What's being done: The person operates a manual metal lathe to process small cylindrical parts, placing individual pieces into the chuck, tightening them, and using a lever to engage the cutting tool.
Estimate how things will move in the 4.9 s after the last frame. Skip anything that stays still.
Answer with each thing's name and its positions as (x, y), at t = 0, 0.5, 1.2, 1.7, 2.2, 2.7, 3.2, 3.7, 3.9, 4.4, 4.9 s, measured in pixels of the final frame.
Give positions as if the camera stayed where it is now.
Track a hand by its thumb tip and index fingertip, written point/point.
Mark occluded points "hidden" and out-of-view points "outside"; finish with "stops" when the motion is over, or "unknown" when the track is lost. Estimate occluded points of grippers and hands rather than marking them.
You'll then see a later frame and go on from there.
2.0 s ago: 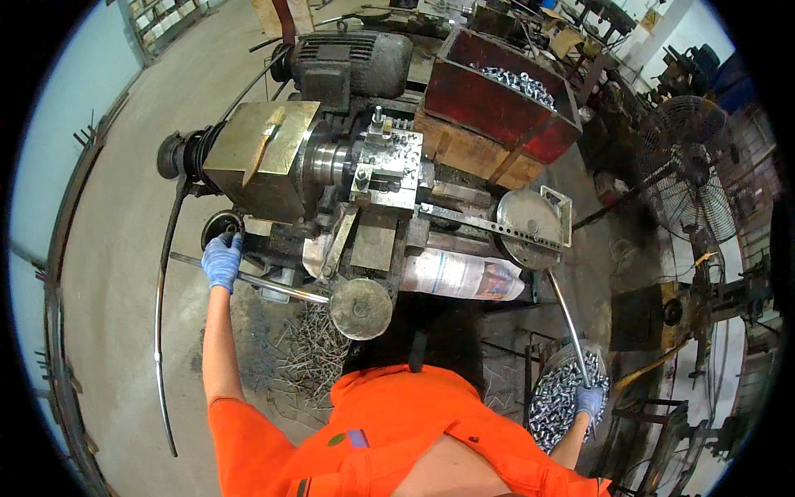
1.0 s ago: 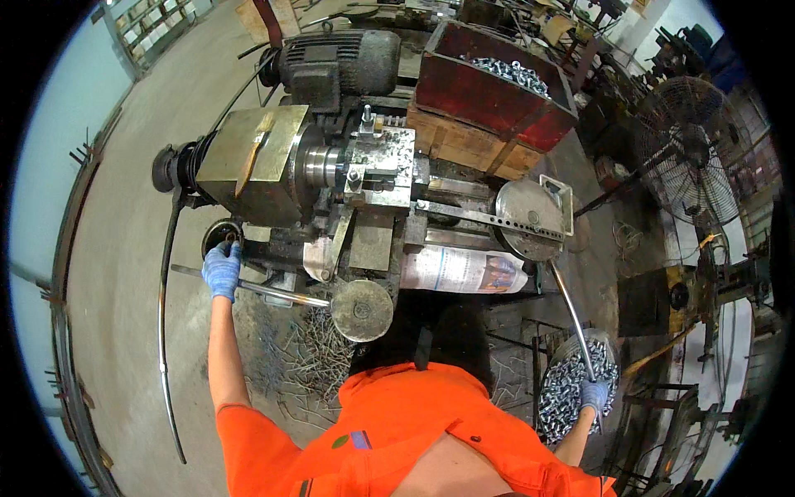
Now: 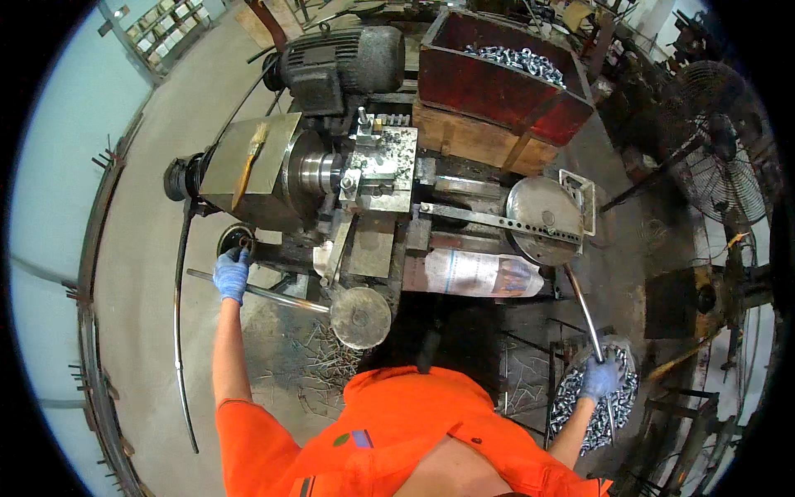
steel feed lever on a round disc: (584, 311) (615, 245) stops
long curved chuck lever: (178, 302) (178, 302) (178, 302) (178, 302) (178, 302) (198, 302) (199, 295) (182, 316) stops
wooden-handled brush: (250, 164) (250, 164) (250, 164) (250, 164) (250, 164) (250, 164) (250, 164) (250, 164) (251, 172) (225, 143) (325, 179)
small cylindrical metal part: hidden (344, 174) (344, 174) (344, 174) (344, 174) (342, 168) (388, 144) hidden hidden hidden hidden
left hand: (245, 250)/(240, 251) (245, 250)/(243, 250) (282, 286)/(278, 282) (296, 294)/(290, 296) (216, 288)/(214, 284) (214, 326)/(209, 339) (217, 324)/(203, 320) (237, 194)/(220, 174) (245, 197)/(236, 183) (226, 149)/(223, 149) (328, 188)/(325, 180)
right hand: (593, 357)/(612, 353) (637, 250)/(646, 245) (575, 313)/(589, 311) (559, 315)/(569, 312) (403, 193)/(412, 180) (320, 195)/(341, 177) (358, 163)/(385, 151) (430, 217)/(441, 188) (445, 299)/(453, 282) (462, 304)/(469, 293) (482, 310)/(489, 304)

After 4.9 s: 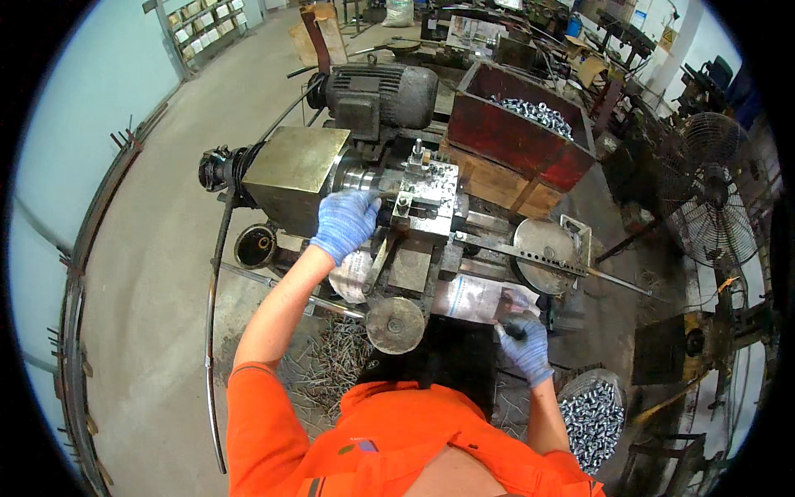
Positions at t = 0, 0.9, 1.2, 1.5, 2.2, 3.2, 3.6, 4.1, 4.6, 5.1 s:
long curved chuck lever: (212, 296) (212, 296) (212, 296) (212, 296) (212, 296) (212, 286) (209, 288) (186, 302) (178, 277) (187, 297)
wooden-handled brush: (375, 195) (304, 165) stops
small cylindrical metal part: hidden hidden hidden (582, 404) (603, 387) (378, 189) (365, 191) (358, 179) (380, 188) (380, 188)
left hand: (379, 203)/(375, 196) (279, 237)/(280, 234) (313, 260)/(305, 274) (310, 261)/(303, 275) (313, 264)/(305, 276) (206, 312)/(205, 311) (206, 317)/(203, 313) (175, 353)/(171, 345) (175, 307)/(169, 296) (291, 304)/(287, 302)
right hand: (499, 327)/(504, 323) (576, 347)/(579, 349) (608, 401)/(610, 407) (580, 401)/(584, 406) (603, 386)/(600, 381) (369, 216)/(388, 192) (348, 183)/(373, 182) (351, 187)/(369, 183) (413, 161)/(425, 160) (584, 265)/(588, 267)

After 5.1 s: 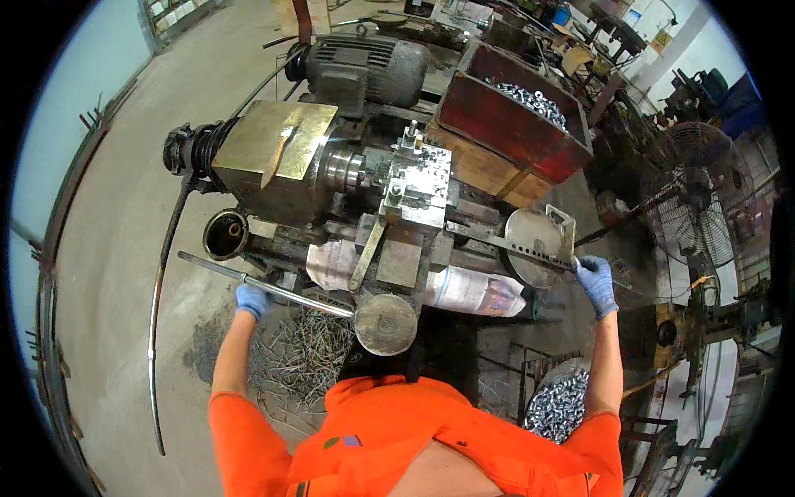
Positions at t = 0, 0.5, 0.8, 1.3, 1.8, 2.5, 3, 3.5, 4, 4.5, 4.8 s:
steel feed lever on a round disc: (604, 275) (592, 273) (589, 277) (574, 327) (574, 326) (573, 328) (573, 332) stops
left hand: (267, 292)/(262, 289) (215, 276)/(210, 271) (231, 243)/(227, 237) (257, 240)/(248, 240) stops
right hand: (572, 259)/(575, 261) (590, 279)/(601, 267) (585, 285)/(596, 280) (590, 386)/(601, 385) (586, 388)/(593, 392) (584, 392)/(592, 394) (583, 394)/(590, 397) (580, 395)/(588, 399) (579, 395)/(587, 402) (576, 399)/(584, 406) (574, 402)/(583, 407)

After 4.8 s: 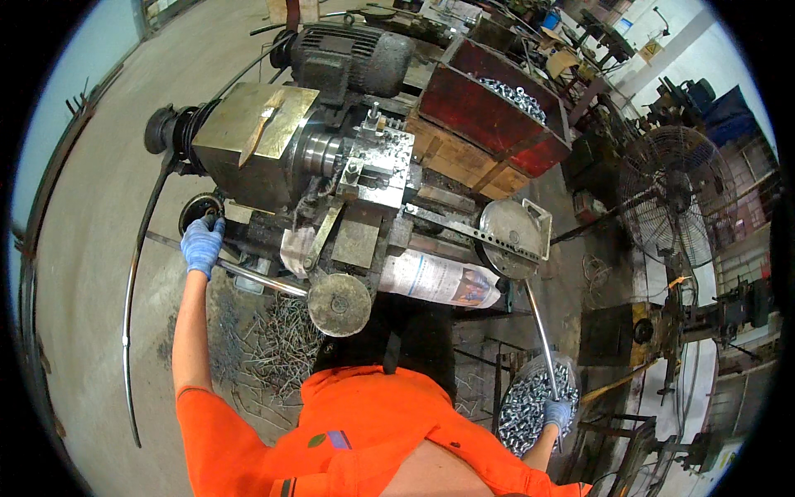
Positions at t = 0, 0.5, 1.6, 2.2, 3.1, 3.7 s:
steel feed lever on a round disc: (542, 329) (540, 328) (571, 257) (573, 264) stops
long curved chuck lever: (133, 270) (133, 270) (133, 270) (133, 270) (133, 270) (159, 242)
perforated steel link bar: (472, 232) (472, 232) (469, 225) (498, 235) stops
left hand: (220, 220)/(212, 220) (220, 221)/(212, 222) (185, 229)/(191, 228) (253, 276)/(245, 276) (109, 267)/(107, 268) (168, 259)/(163, 268)
right hand: (549, 399)/(559, 404) (549, 398)/(558, 401) (557, 264)/(576, 256) (513, 324)/(521, 324) (324, 175)/(342, 161) (313, 179)/(333, 167)

